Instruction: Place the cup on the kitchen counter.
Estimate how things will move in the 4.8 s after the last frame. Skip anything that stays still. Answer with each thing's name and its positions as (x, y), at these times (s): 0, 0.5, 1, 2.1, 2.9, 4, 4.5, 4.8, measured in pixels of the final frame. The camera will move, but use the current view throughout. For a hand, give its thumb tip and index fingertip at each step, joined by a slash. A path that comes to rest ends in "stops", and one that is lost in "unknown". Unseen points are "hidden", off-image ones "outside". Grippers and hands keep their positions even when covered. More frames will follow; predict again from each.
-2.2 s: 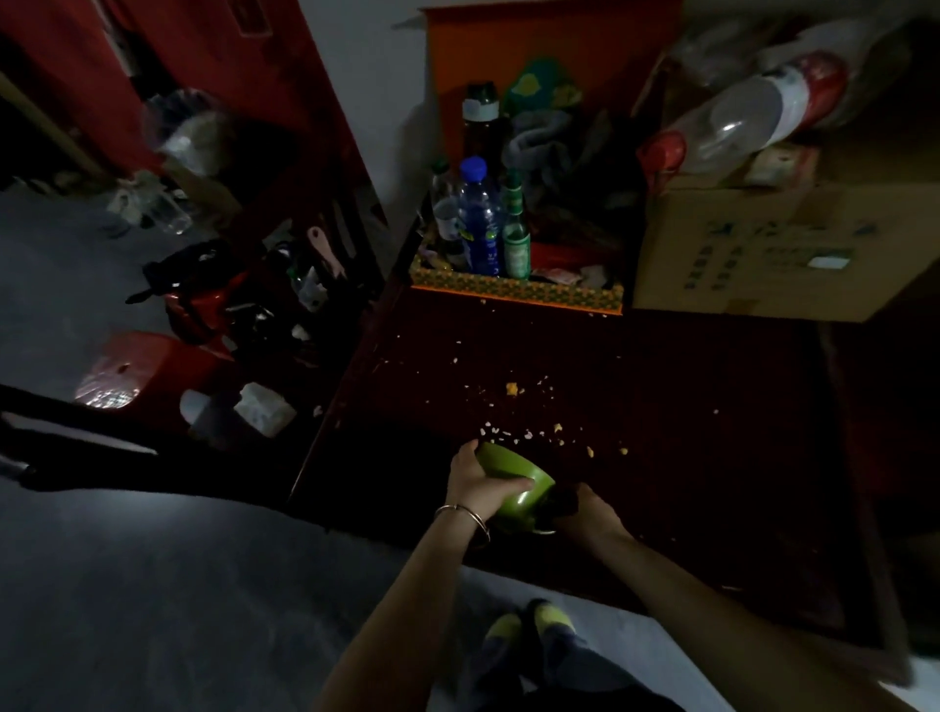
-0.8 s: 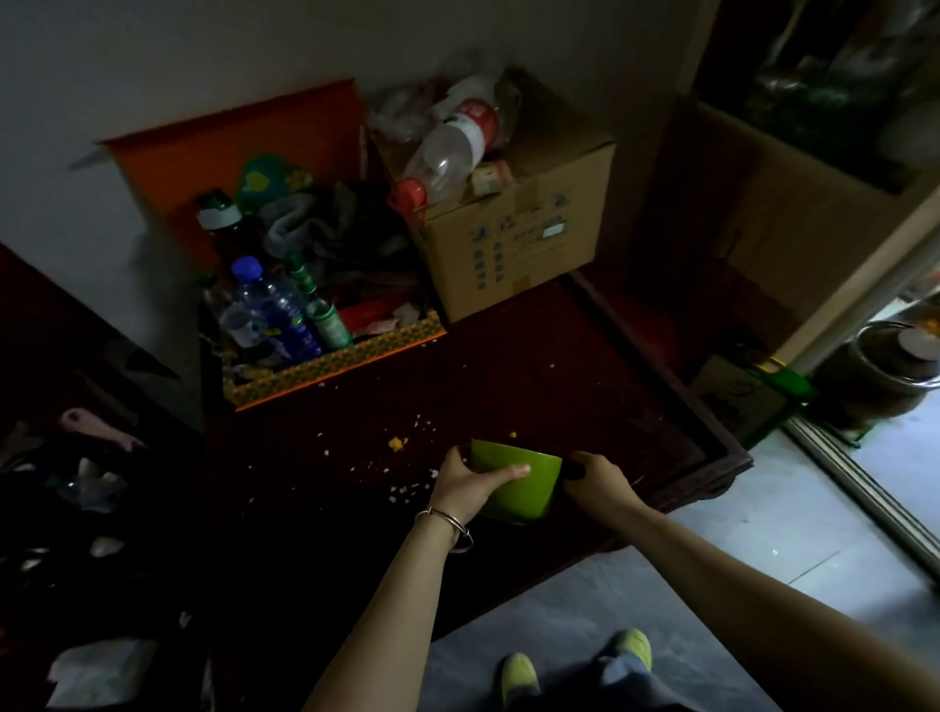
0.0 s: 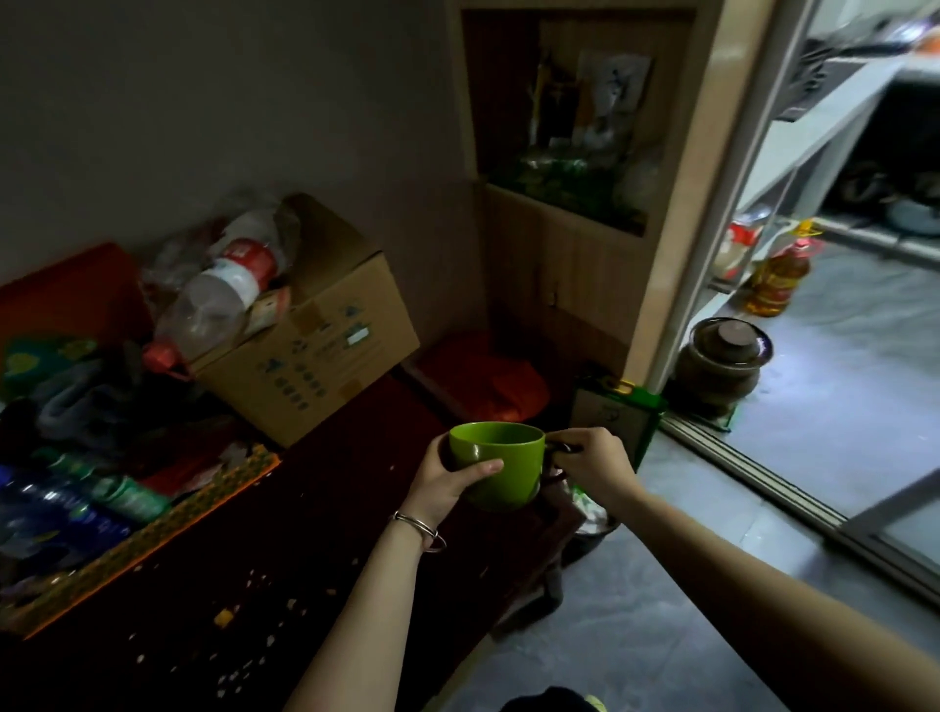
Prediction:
green cup: (498, 462) (642, 396) (739, 309) (933, 204) outside outside outside outside
left hand: (504, 471)/(472, 436) (636, 425)/(608, 376) (725, 328)/(716, 282) outside/(921, 176) outside outside outside outside
right hand: (560, 456)/(543, 441) (697, 398)/(684, 382) (797, 324)/(785, 311) outside outside outside outside outside

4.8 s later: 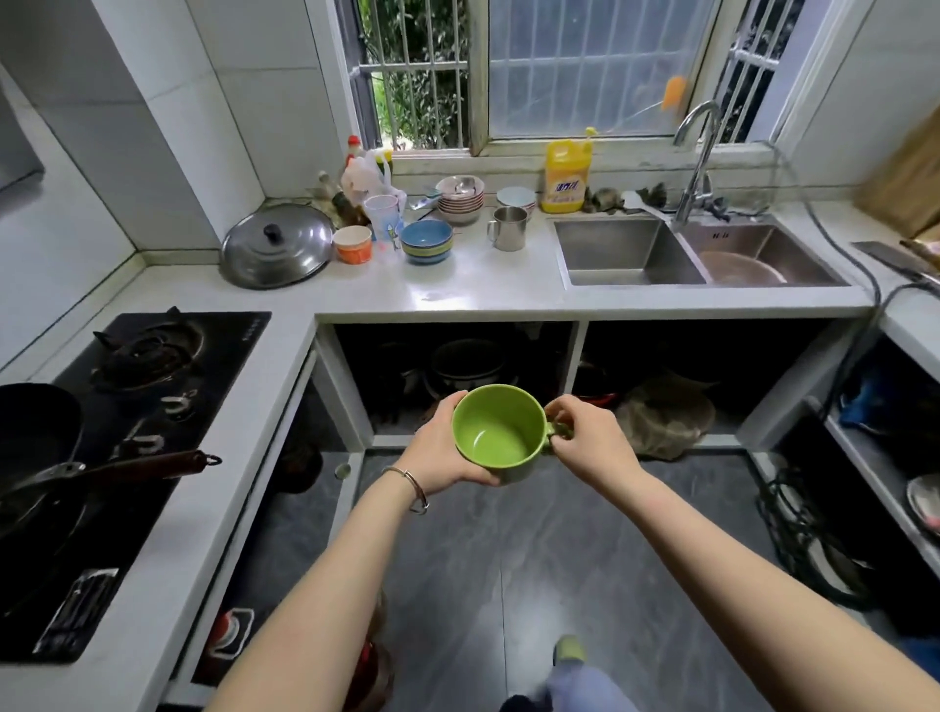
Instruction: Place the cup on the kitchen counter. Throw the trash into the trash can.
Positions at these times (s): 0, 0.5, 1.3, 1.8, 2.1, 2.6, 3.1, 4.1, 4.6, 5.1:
green cup: (499, 432) (513, 318) (477, 248) (477, 251) (481, 251) (481, 255) (481, 255) (481, 249) (481, 249) hidden
left hand: (501, 483)/(469, 394) (525, 334)/(490, 284) (478, 248)/(458, 223) (480, 243)/(465, 230) (485, 238)/(469, 230) (485, 245)/(469, 233) (484, 250)/(456, 229) (431, 230)/(408, 223) (372, 287)/(331, 283) (328, 450)/(260, 477)
right hand: (558, 438)/(545, 418) (560, 306)/(549, 299) (505, 233)/(499, 229) (503, 233)/(497, 233) (507, 234)/(501, 234) (507, 236)/(501, 237) (506, 233)/(500, 232) (449, 219)/(441, 211) (383, 279)/(365, 268) (333, 425)/(293, 417)

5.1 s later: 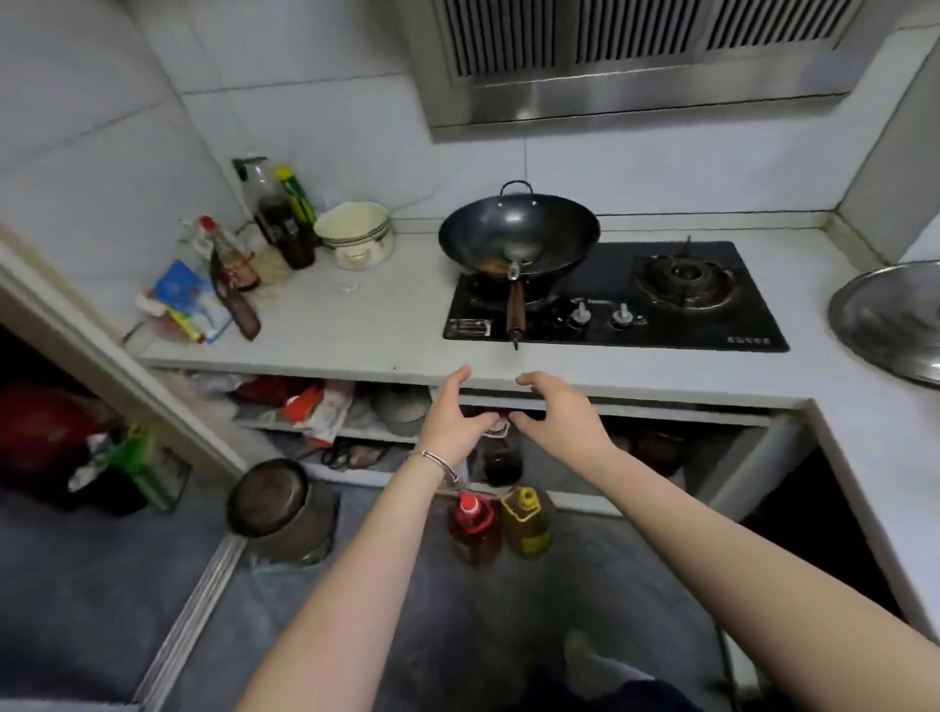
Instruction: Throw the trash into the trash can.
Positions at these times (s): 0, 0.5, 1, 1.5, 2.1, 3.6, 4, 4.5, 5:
left hand: (496, 416)/(469, 370) (289, 402)/(251, 381) (131, 457)/(80, 453) outside outside outside outside outside outside
right hand: (512, 412)/(520, 376) (314, 389)/(309, 362) (149, 432)/(137, 408) outside outside outside outside outside outside

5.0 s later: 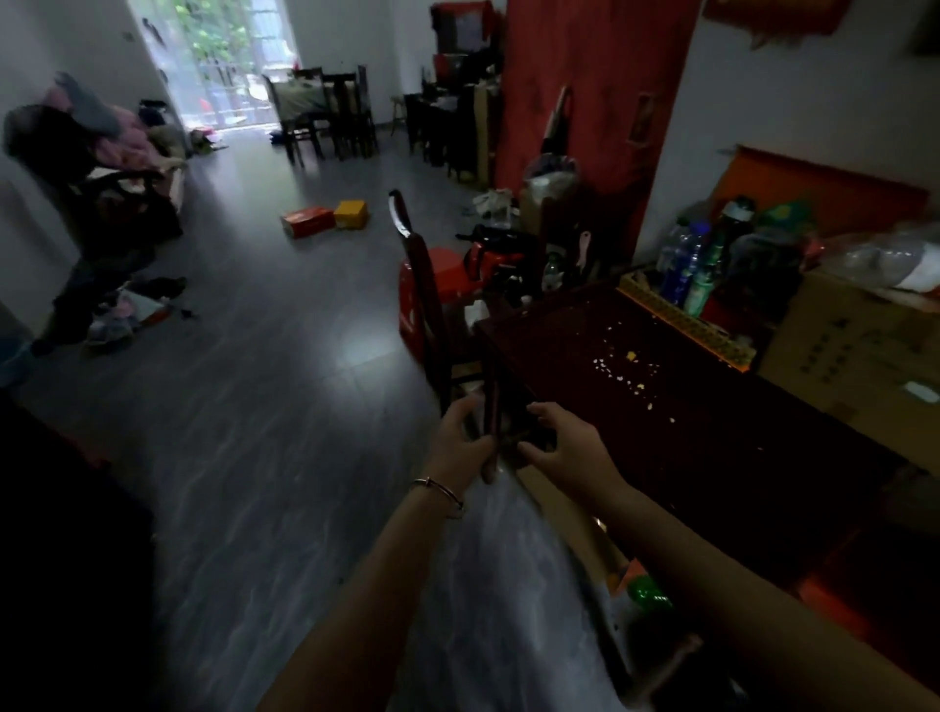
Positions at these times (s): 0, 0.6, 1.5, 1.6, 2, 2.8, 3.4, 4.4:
small yellow food scrap: (632, 355) (632, 355) (632, 355) (632, 355) (632, 355) (635, 355) (691, 363) outside
left hand: (490, 444)/(482, 404) (538, 375)/(535, 346) (607, 327)/(617, 312) (611, 329)/(623, 314) (620, 342)/(632, 334) (628, 354)/(632, 353) (683, 362)/(701, 358) (928, 643)/outside
right hand: (521, 446)/(526, 409) (561, 380)/(578, 355) (633, 338)/(650, 333) (635, 336)/(653, 335) (634, 352)/(650, 351) (637, 357)/(640, 356) (690, 365)/(701, 365) outside

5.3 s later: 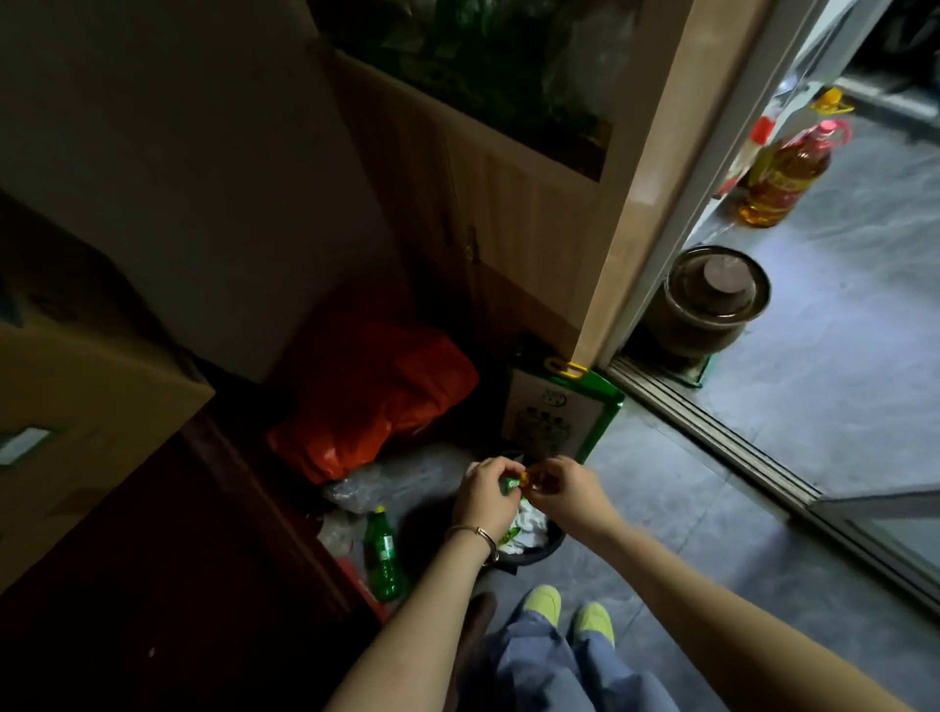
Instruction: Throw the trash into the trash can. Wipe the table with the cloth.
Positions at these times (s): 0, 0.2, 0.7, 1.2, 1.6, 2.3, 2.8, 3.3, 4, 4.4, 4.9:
left hand: (513, 491)/(524, 478) (528, 492)/(541, 479) (524, 506)/(515, 477) (543, 486)/(520, 456) (584, 420)/(584, 413) (895, 259)/(915, 310) outside outside outside outside outside
right hand: (527, 493)/(530, 483) (538, 489)/(543, 483) (528, 499)/(533, 482) (557, 480)/(561, 460) (615, 422)/(622, 425) outside outside outside outside outside outside

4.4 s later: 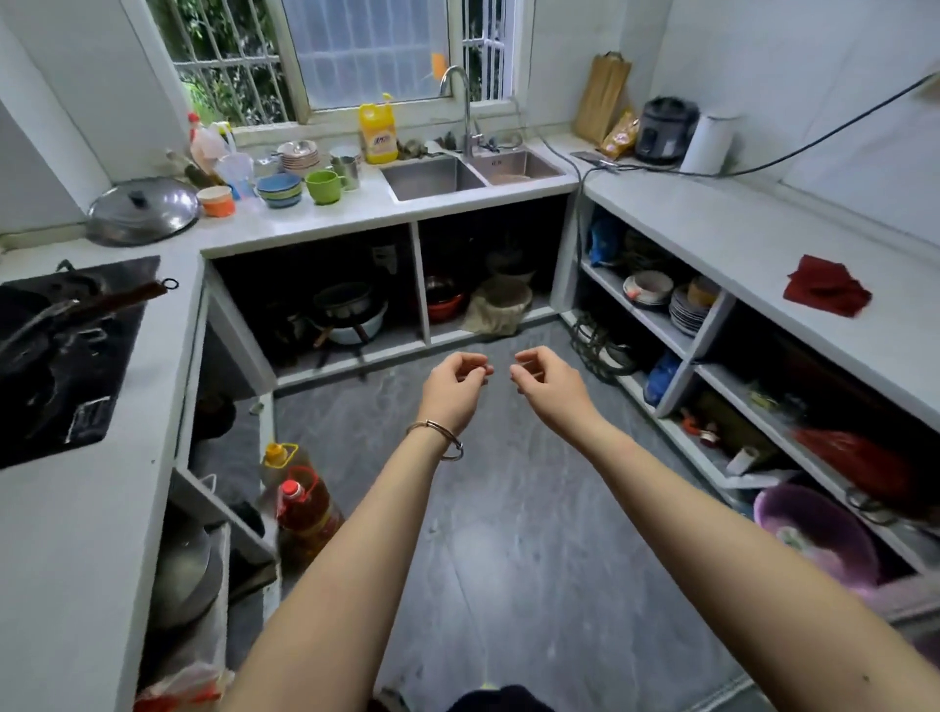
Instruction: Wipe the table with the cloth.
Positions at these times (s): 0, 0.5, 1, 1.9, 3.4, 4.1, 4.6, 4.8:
dark red cloth: (825, 286) (825, 286) (825, 286) (825, 286) (820, 291) (829, 287) (878, 260) (890, 256)
left hand: (479, 373)/(489, 365) (554, 308)/(564, 299) (657, 246)/(665, 239) (753, 221)/(759, 218) (824, 275)/(802, 269) (832, 264)/(822, 269) (877, 241)/(870, 246) (894, 238)/(888, 243)
right hand: (512, 367)/(515, 363) (589, 303)/(593, 301) (681, 251)/(684, 253) (776, 228)/(788, 230) (843, 291)/(861, 298) (866, 284)/(867, 288) (912, 258)/(930, 254) (922, 255)/(922, 251)

